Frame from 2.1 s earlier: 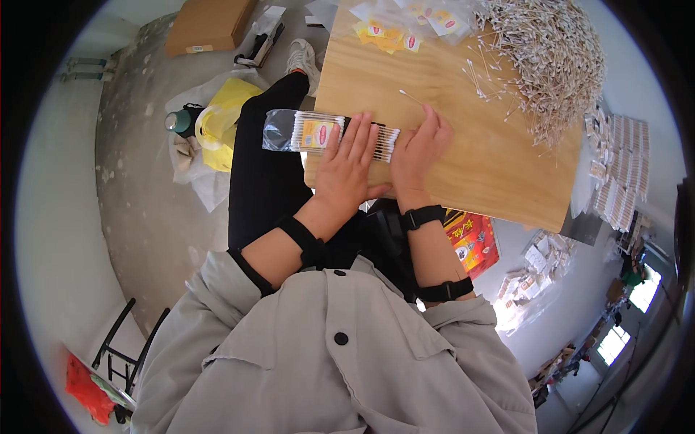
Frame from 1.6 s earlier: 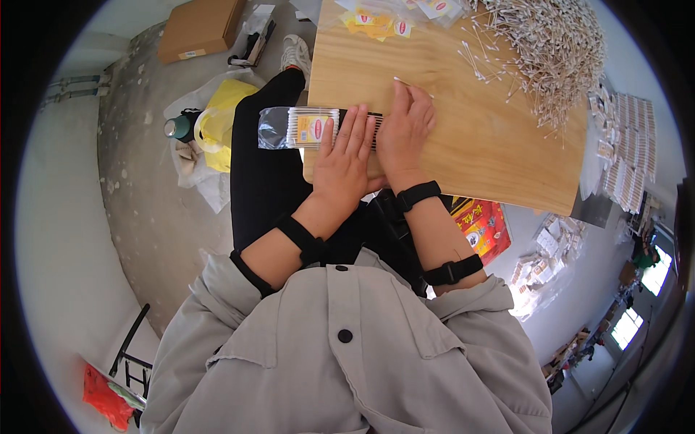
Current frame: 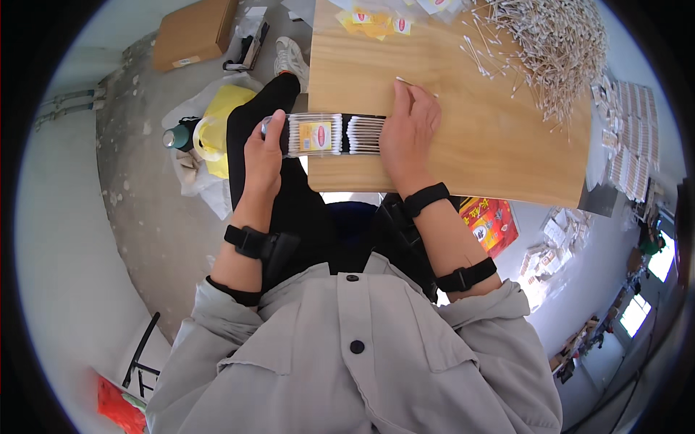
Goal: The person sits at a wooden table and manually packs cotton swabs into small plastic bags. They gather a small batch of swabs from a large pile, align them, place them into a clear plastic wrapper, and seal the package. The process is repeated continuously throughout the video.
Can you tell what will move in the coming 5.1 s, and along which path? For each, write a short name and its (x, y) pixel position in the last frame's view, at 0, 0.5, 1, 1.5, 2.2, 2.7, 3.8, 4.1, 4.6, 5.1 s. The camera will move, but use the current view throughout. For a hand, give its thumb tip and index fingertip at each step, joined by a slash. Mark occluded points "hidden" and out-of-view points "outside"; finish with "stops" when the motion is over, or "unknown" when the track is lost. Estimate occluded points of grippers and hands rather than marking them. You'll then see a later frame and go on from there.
clear plastic swab bag with yellow label: (306, 135) (304, 134) (303, 134) (307, 135) (321, 135) (327, 135) (328, 136) (330, 136) (309, 134) (312, 135)
batch of cotton swabs: (365, 135) (356, 135) (353, 134) (336, 135) (340, 134) stops
left hand: (276, 113)/(282, 117) (276, 115)/(288, 120) (275, 114)/(282, 119) (283, 113)/(286, 120) (302, 121)/(316, 109) (311, 125)/(328, 110) (314, 123)/(331, 108) (318, 120)/(330, 112) (278, 111)/(268, 98) (291, 116)/(295, 120)
right hand: (398, 107)/(399, 83) (388, 106)/(389, 83) (380, 105)/(382, 81) (356, 104)/(356, 78) (362, 104)/(363, 78) (363, 104)/(369, 77) (363, 105)/(366, 77) (362, 105)/(368, 77) (362, 104)/(362, 74) (362, 108)/(356, 75)

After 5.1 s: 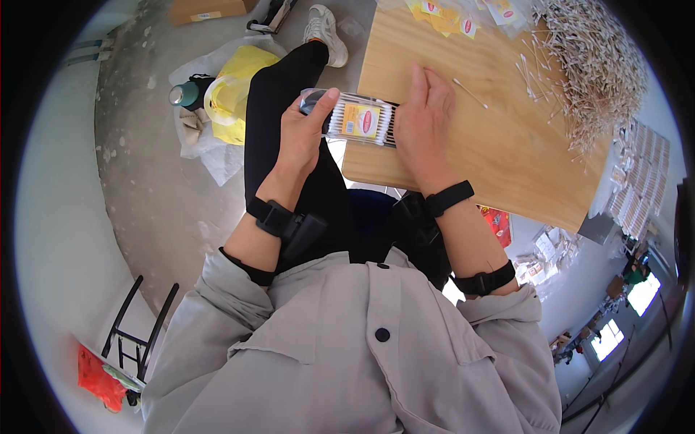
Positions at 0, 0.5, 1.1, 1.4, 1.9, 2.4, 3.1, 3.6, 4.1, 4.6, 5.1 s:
clear plastic swab bag with yellow label: (352, 117) (354, 117) (354, 117) (354, 117) (352, 118) (353, 119) (352, 119) (353, 120) (355, 120) (340, 118) (335, 119)
flat black loading strip: hidden hidden (415, 132) (415, 129) (411, 132) (407, 128) (408, 126) (418, 132) (428, 137) (384, 126) (386, 129)
batch of cotton swabs: (384, 124) (386, 124) (393, 125) (396, 126) (395, 127) (394, 126) (392, 126) (388, 123) (377, 121) (364, 122) hidden
right hand: (410, 99)/(414, 65) (404, 96)/(414, 62) (426, 120)/(426, 110) (424, 112)/(422, 108) (419, 111)/(414, 100) (435, 119)/(438, 95) (412, 119)/(432, 94) (416, 110)/(422, 86) (404, 107)/(406, 82) (427, 105)/(446, 86) (494, 98)/(506, 89)

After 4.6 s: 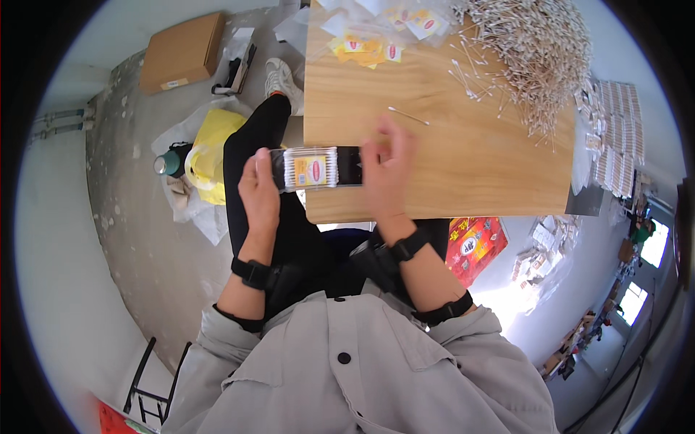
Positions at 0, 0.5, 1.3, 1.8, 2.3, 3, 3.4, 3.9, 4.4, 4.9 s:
left hand: (263, 152)/(268, 152) (418, 175)/(415, 125) (431, 176)/(429, 123) stops
right hand: (373, 139)/(387, 117) (439, 113)/(449, 100) (457, 102)/(473, 92) (468, 71)/(474, 67) (465, 72)/(464, 73) (483, 83)/(487, 81) (462, 100)/(462, 93) (461, 86)/(461, 79) (474, 70)/(476, 67) (451, 112)/(447, 106)

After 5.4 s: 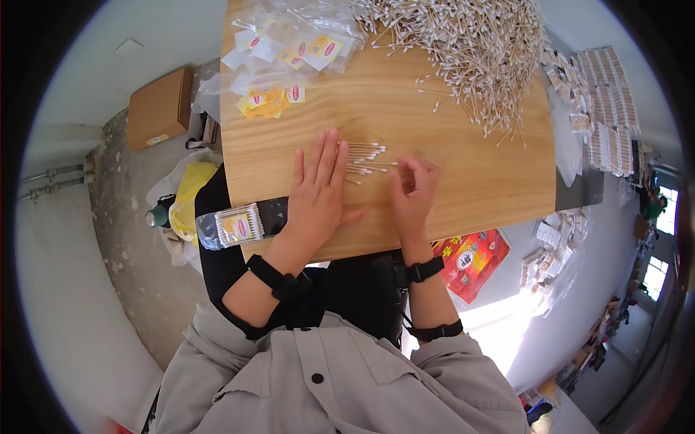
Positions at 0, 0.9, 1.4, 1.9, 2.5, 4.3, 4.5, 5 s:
batch of cotton swabs: (362, 159) (355, 162) (358, 162) (356, 160) (348, 171) (350, 174) (345, 177) (302, 209)
left hand: (362, 211)/(344, 140) (354, 200)/(325, 141) (362, 185)/(336, 134) (363, 190)/(339, 136) (358, 206)/(333, 151) (364, 210)/(334, 153) (354, 212)/(328, 158) (311, 226)/(287, 189)
right hand: (395, 172)/(399, 160) (404, 166)/(407, 149) (414, 166)/(408, 144) (398, 144)/(387, 122) (390, 154)/(371, 131) (374, 135)/(371, 128) (362, 155)/(350, 138) (309, 192)/(300, 172)

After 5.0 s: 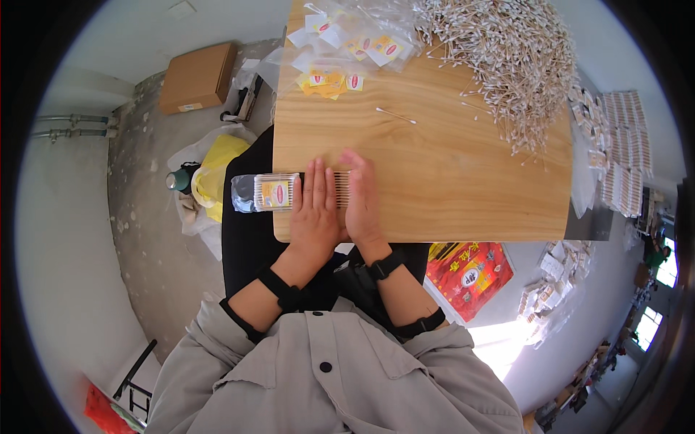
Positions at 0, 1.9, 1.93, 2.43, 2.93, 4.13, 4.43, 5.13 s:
clear plastic swab bag with yellow label: (264, 192) (264, 192) (264, 192) (264, 192) (276, 190) (279, 190) stops
flat black loading strip: (301, 184) (301, 184) (301, 184) (301, 184) (312, 189) (319, 191) (319, 191) hidden
batch of cotton swabs: (340, 189) (327, 191) (329, 190) (324, 191) (323, 189) (315, 191) (314, 190) (309, 190)
left hand: (343, 209)/(329, 168) (319, 209)/(309, 167) (321, 209)/(314, 169) (276, 193)/(252, 159) (253, 173)/(262, 179) (259, 174)/(267, 178) (258, 174)/(266, 178) (274, 170)/(281, 160)
right hand: (353, 172)/(345, 154) (354, 158)/(359, 135) (354, 158)/(359, 135) (353, 159)/(357, 138) (356, 158)/(356, 136) (344, 157)/(348, 135) (343, 158)/(347, 135) (333, 157)/(335, 137)

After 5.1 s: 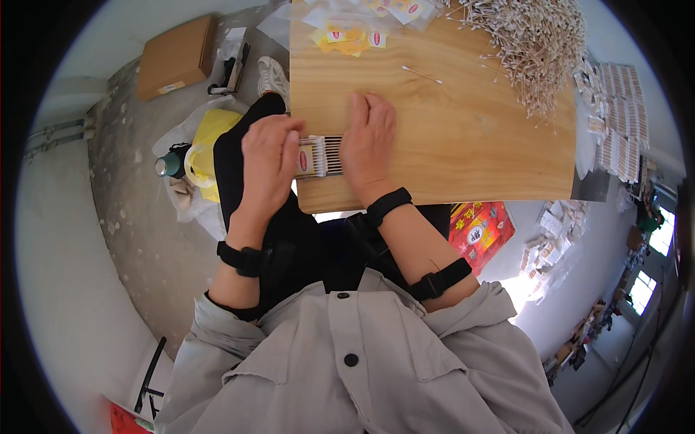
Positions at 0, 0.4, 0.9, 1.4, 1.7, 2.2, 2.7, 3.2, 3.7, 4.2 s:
clear plastic swab bag with yellow label: (305, 158) (316, 160) (317, 159) (317, 161) (311, 162) (292, 160) (291, 160) (283, 165) (282, 165) (276, 166)
flat black loading strip: hidden hidden hidden hidden hidden (333, 154) (329, 154) (356, 150) (346, 152) (335, 154)
left hand: (293, 136)/(300, 123) (310, 140)/(316, 131) (318, 172)/(330, 121) (315, 172)/(332, 125) (313, 168)/(314, 114) (262, 139)/(274, 145) (267, 136)/(275, 146) stops
right hand: (355, 118)/(357, 97) (353, 117)/(358, 94) (352, 118)/(357, 94) (351, 118)/(355, 94) (351, 118)/(355, 94) (352, 114)/(353, 94) (344, 115)/(344, 92) (372, 133)/(370, 113) (352, 138)/(355, 114) (346, 128)/(338, 108)

